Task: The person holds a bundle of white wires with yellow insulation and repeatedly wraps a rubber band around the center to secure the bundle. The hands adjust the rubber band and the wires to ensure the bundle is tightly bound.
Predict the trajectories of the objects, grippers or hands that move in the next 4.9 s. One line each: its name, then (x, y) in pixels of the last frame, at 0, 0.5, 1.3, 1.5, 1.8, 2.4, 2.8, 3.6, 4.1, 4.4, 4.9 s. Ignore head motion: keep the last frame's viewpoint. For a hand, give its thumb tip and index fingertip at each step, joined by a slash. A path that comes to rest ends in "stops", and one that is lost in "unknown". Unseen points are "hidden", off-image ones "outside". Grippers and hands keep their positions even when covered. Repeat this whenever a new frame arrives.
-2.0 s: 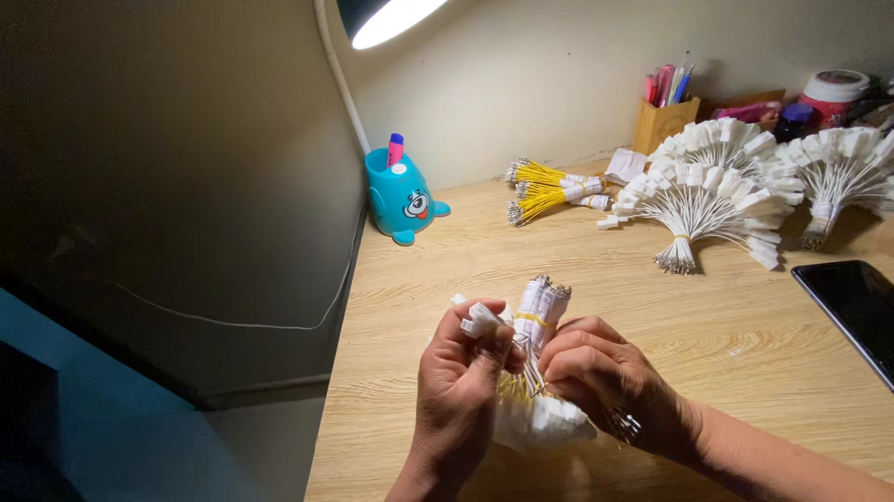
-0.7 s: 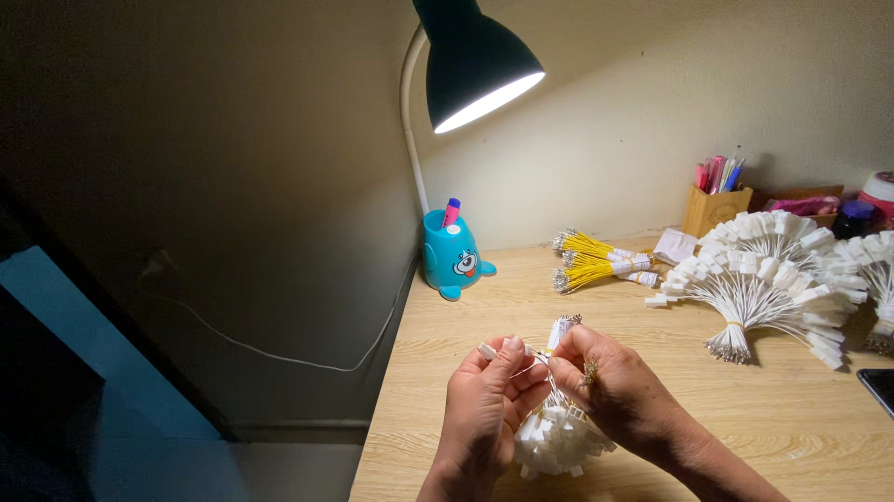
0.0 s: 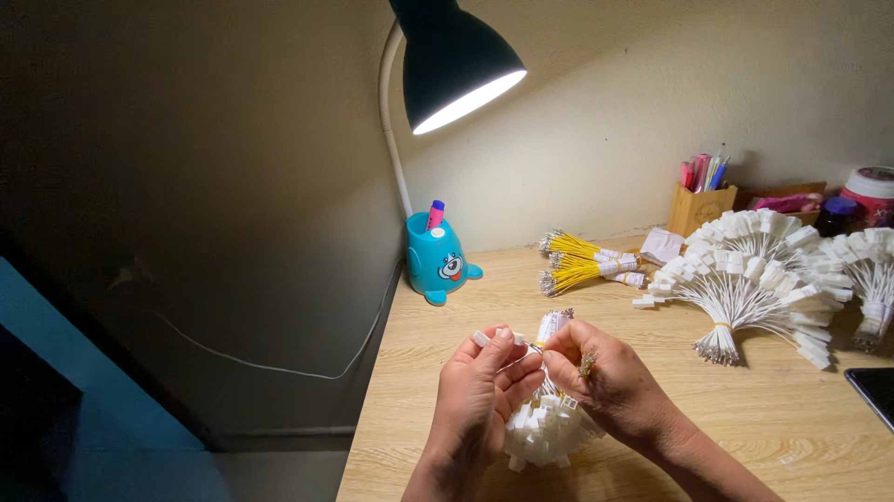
left hand: (507, 330)/(504, 333) (510, 343)/(502, 342) (516, 345)/(502, 342) (515, 346)/(500, 342) (520, 347)/(503, 342) (520, 347)/(505, 338) (525, 349)/(511, 340) (518, 347)/(503, 339) (521, 348)/(507, 340) (522, 350)/(509, 342) (511, 340)/(489, 324)
right hand: (546, 360)/(546, 362) (549, 365)/(561, 374) (552, 368)/(566, 376) (549, 370)/(565, 375) (553, 371)/(565, 376) (549, 370)/(560, 371) (549, 369)/(563, 373) (545, 369)/(553, 370) (552, 368)/(559, 376) (548, 368)/(556, 374) (537, 366)/(552, 367)

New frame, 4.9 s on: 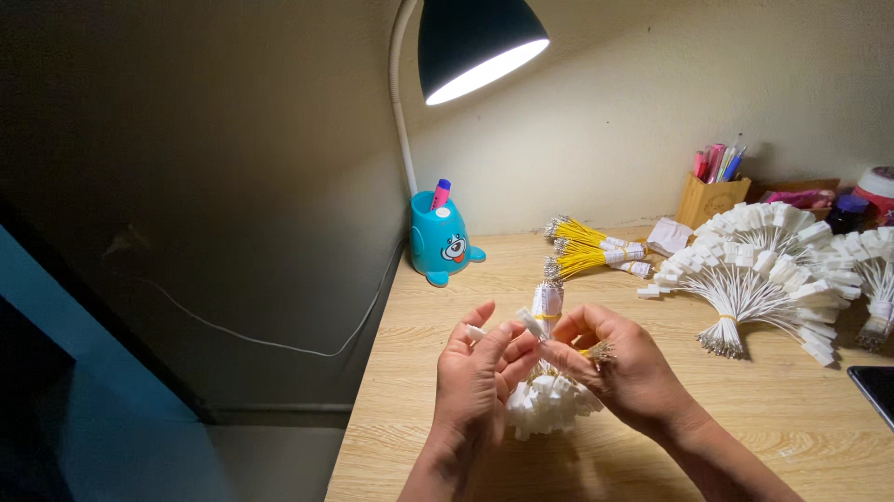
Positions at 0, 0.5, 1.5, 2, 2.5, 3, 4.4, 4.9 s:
left hand: (516, 321)/(493, 305) (502, 324)/(506, 312) (550, 347)/(548, 345) (541, 336)/(544, 337) (546, 341)/(546, 339) (539, 333)/(541, 341) (484, 315)/(507, 310) (500, 319)/(511, 310)
right hand: (541, 349)/(555, 351) (564, 366)/(569, 362) (552, 356)/(561, 360) (551, 354)/(560, 357) (552, 351)/(550, 351) (546, 345)/(558, 351) (556, 337)/(545, 333) (545, 346)/(548, 347)

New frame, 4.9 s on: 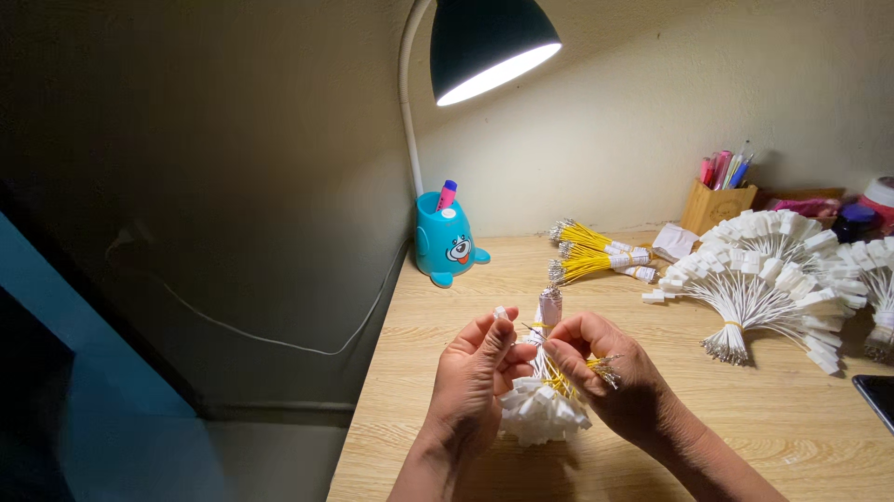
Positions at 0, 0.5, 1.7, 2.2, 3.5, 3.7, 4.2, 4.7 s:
left hand: (507, 322)/(517, 313) (508, 318)/(505, 332) (529, 329)/(514, 342) (537, 332)/(513, 347) (528, 325)/(553, 359) (560, 354)/(558, 349) (578, 369)/(572, 352) (562, 355)/(558, 351)
right hand: (552, 349)/(554, 350) (545, 361)/(562, 374) (544, 356)/(565, 370) (550, 362)/(563, 372) (549, 359)/(588, 362) (560, 378)/(569, 355) (569, 367)/(564, 366) (566, 366)/(572, 368)

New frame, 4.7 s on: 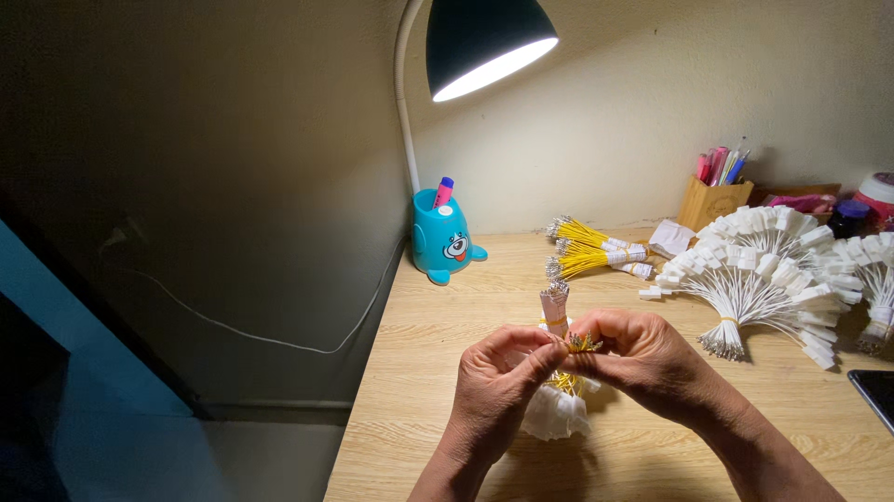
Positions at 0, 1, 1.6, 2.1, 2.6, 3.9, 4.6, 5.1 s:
left hand: (561, 351)/(557, 347) (513, 322)/(539, 318) (510, 401)/(519, 369) (498, 378)/(506, 359) (505, 343)/(483, 380) (501, 343)/(504, 328) (501, 323)/(503, 310) (506, 323)/(505, 311)
right hand: (564, 362)/(570, 364) (574, 335)/(560, 338) (574, 342)/(567, 342) (565, 346)/(560, 352) (567, 340)/(559, 347) (555, 346)/(551, 342) (556, 337)/(560, 338) (551, 340)/(555, 341)

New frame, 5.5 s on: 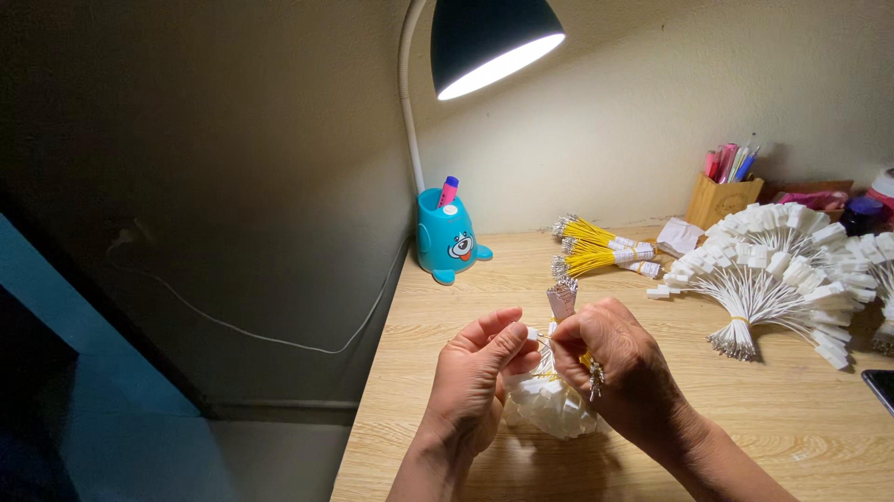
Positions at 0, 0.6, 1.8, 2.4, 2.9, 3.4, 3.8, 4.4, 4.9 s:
bundle of white and yellow wires with white connectors: (556, 370) (556, 369) (567, 366) (564, 371) (571, 372) (563, 373) (589, 389) (633, 435) (652, 451)
left hand: (524, 329)/(520, 316) (532, 334)/(529, 322) (573, 369)/(574, 354) (587, 375)/(594, 363) (589, 369)/(594, 367) (597, 431)/(518, 310) (555, 442)/(564, 382) (549, 477)/(578, 400) outside/(638, 479)
right hand: (558, 342)/(564, 350) (555, 345)/(564, 350) (564, 372)/(580, 340) (572, 370)/(568, 328) (568, 371)/(581, 365) (570, 356)/(544, 340) (622, 419)/(625, 413) (643, 474)/(652, 477) (635, 462)/(652, 445)

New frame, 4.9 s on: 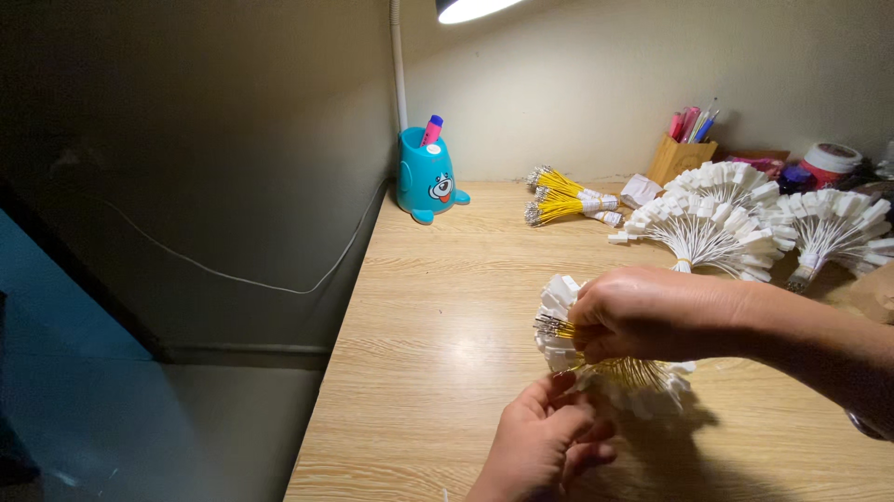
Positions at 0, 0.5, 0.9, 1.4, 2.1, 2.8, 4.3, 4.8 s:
bundle of white and yellow wires with white connectors: (608, 349) (610, 351) (609, 356) (605, 390) (619, 400) (611, 391) (605, 378) (600, 367)
left hand: (603, 404)/(593, 375) (570, 371)/(566, 374) (520, 362)/(515, 314) (588, 407)/(588, 397) (580, 414)/(600, 407) (593, 398)/(594, 386) (589, 316)/(586, 313) (570, 305)/(565, 307)
right hand: (593, 358)/(608, 342) (594, 380)/(595, 380) (597, 373)/(604, 374) (610, 433)/(632, 451) (611, 451)/(607, 462) (604, 421)/(606, 428) (615, 356)/(613, 373) (609, 340)/(607, 357)

